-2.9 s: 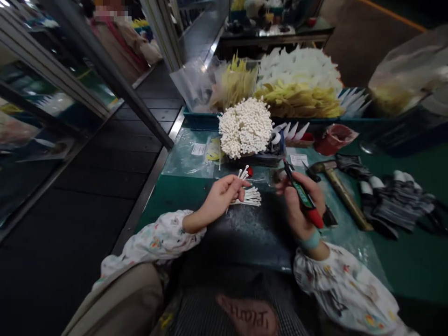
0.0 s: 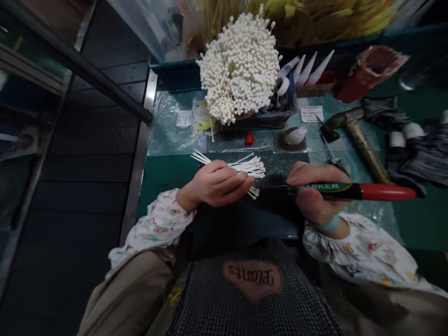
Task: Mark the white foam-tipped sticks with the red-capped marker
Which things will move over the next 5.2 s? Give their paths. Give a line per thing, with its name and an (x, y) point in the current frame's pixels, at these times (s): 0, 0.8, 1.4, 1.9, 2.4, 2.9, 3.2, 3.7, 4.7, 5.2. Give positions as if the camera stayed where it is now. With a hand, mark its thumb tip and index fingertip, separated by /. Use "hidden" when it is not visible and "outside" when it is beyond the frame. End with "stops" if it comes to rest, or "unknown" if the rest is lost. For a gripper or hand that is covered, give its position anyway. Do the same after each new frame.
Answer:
black marker with red end: (343, 191) (317, 188) (344, 173) (345, 171) (336, 174) (320, 182) (289, 201) (288, 200) (300, 202) (297, 202)
small bunch of white foam-tipped sticks: (249, 189) (252, 196) (253, 176) hidden hidden hidden hidden hidden hidden hidden
single white foam-tipped stick: (212, 129) (212, 129) (212, 129) (212, 129) (219, 137) (227, 148) (240, 164) (243, 166) hidden hidden
left hand: (242, 184)/(253, 188) (240, 187)/(253, 191) (244, 174)/(255, 167) (249, 173)/(253, 157) (211, 134)/(214, 132) (230, 149)/(229, 151) (244, 167)/(240, 172) (246, 169)/(244, 174) (210, 74)/(210, 69) (198, 57)/(198, 62)
right hand: (290, 193)/(283, 187) (275, 187)/(273, 194) (302, 165)/(292, 174) (305, 164)/(294, 171) (300, 166)/(290, 172) (279, 181)/(284, 165) (261, 191)/(262, 184) (260, 189)/(259, 186) (274, 186)/(271, 183) (273, 189)/(271, 188)

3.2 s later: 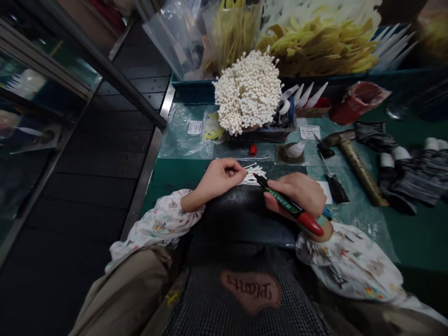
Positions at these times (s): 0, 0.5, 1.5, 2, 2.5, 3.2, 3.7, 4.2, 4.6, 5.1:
black marker with red end: (287, 204) (286, 204) (297, 205) (294, 205) (291, 206) (287, 205) (297, 209) (305, 172) (300, 173) (299, 169)
small bunch of white foam-tipped sticks: hidden hidden hidden hidden (205, 84) (202, 76) (167, 53) (256, 161) (259, 170) (259, 171)
left hand: (248, 173)/(244, 178) (249, 175)/(247, 180) (223, 92)/(224, 89) (215, 79)/(214, 82) (213, 83)/(214, 82) (203, 68)/(208, 68) (161, 39)/(177, 48) (264, 164)/(265, 171) (267, 173)/(263, 184) (264, 175)/(262, 184)
right hand: (263, 195)/(264, 188) (262, 194)/(261, 190) (274, 190)/(272, 187) (273, 193)/(271, 191) (270, 194)/(268, 192) (268, 194)/(265, 192) (278, 194)/(274, 188) (283, 167)/(286, 157) (270, 168)/(280, 158) (269, 169)/(282, 159)

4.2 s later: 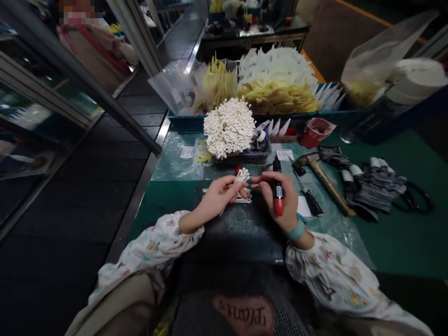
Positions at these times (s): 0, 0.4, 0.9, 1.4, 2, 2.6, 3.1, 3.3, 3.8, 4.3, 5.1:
black marker with red end: (278, 188) (275, 189) (274, 186) (271, 188) (274, 187) (270, 185) (272, 187) (276, 186) (271, 210) (282, 198) (274, 206)
small bunch of white foam-tipped sticks: (239, 180) (243, 188) (243, 189) (243, 188) (244, 188) (244, 189) (242, 187) (240, 186) (237, 183) (237, 182) (241, 188)
left hand: (245, 183)/(248, 189) (248, 190)/(247, 201) (247, 192)/(247, 200) (248, 191)/(245, 204) (247, 194)/(248, 202) (248, 190)/(245, 200) (246, 190)/(245, 196) (244, 187)/(241, 196) (241, 185)/(237, 197) (241, 184)/(237, 197) (243, 190)/(239, 204)
right hand: (261, 184)/(262, 176) (251, 186)/(258, 177) (251, 187)/(260, 178) (247, 191)/(256, 178) (249, 189)/(261, 178) (250, 188)/(259, 177) (247, 190)/(260, 178) (261, 180)/(261, 173) (251, 202)/(252, 200) (263, 194)/(264, 183) (254, 198)/(253, 196)

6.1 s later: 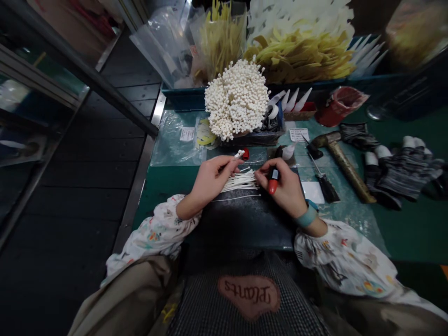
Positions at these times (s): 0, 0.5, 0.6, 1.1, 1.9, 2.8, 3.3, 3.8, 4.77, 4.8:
black marker with red end: (274, 178) (288, 176) (288, 175) (285, 175) (285, 176) (289, 201) (304, 201) (303, 194) (302, 200) (302, 200)
small bunch of white foam-tipped sticks: (237, 157) (251, 175) (250, 176) (250, 177) (249, 176) (250, 181) (249, 178) hidden hidden hidden
left hand: (240, 162)/(245, 165) (255, 179)/(255, 188) (256, 180)/(256, 187) (259, 181)/(251, 195) (258, 181)/(250, 197) (255, 180)/(252, 195) (250, 174)/(251, 186) (246, 182)/(247, 171) (216, 96)/(211, 98) (214, 95)/(210, 98)
right hand: (256, 174)/(263, 172) (260, 174)/(273, 169) (259, 174)/(274, 169) (257, 175)/(272, 169) (256, 177)/(272, 170) (262, 191)/(262, 186) (273, 189)/(273, 186) (276, 185)/(276, 178) (279, 189)/(275, 185) (279, 189)/(276, 185)

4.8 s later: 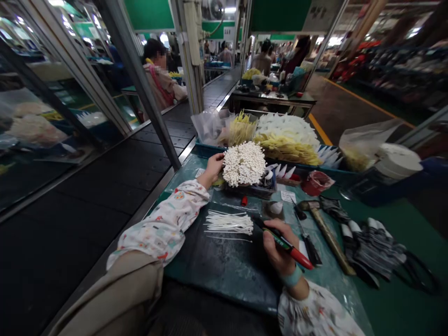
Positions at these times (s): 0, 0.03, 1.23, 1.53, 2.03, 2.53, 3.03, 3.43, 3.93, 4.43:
black marker with red end: (283, 243) (283, 243) (278, 224) (274, 221) (275, 219) (278, 219) (274, 223) (272, 242) (277, 226) (265, 223)
small bunch of white foam-tipped sticks: hidden hidden (235, 216) (244, 218) (247, 218) (246, 218) (241, 215) (237, 212) (239, 212) (230, 196)
left hand: (232, 156)/(228, 156) (231, 155)/(227, 155) (249, 209)/(249, 218) (251, 221)/(250, 230) (250, 220)/(250, 231) (247, 220)/(245, 231) (245, 216)/(243, 223) (241, 215)/(239, 222) (242, 214)/(240, 223) (236, 201)/(238, 209)
right hand: (266, 231)/(264, 226) (267, 231)/(264, 226) (265, 217)/(265, 208) (254, 218)/(263, 209) (255, 217)/(265, 210) (256, 216)/(267, 211) (261, 215)/(263, 211) (255, 233)/(254, 225) (262, 220)/(262, 209) (249, 221)/(256, 218)

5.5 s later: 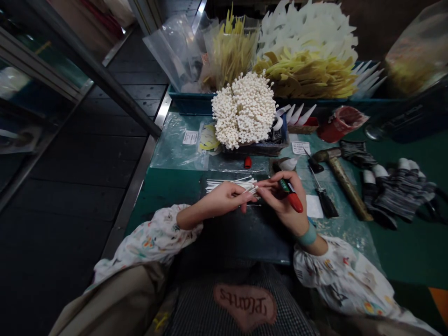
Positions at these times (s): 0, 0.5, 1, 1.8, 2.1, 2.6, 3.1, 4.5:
black marker with red end: (290, 191) (286, 191) (286, 189) (291, 219) (289, 217) (298, 195) (293, 199) (281, 204)
left hand: (256, 196)/(248, 212) (257, 199)/(247, 214) (254, 194)/(257, 208) (254, 195)/(251, 212) (253, 195)/(250, 211) (246, 189)/(246, 180) (237, 180)/(237, 175) (215, 89)/(215, 94)
right hand: (258, 190)/(273, 182) (256, 190)/(273, 182) (258, 188)/(272, 180) (264, 206)/(263, 203) (261, 201)/(262, 203) (278, 187)/(278, 176) (273, 185)/(271, 175) (264, 194)/(261, 188)

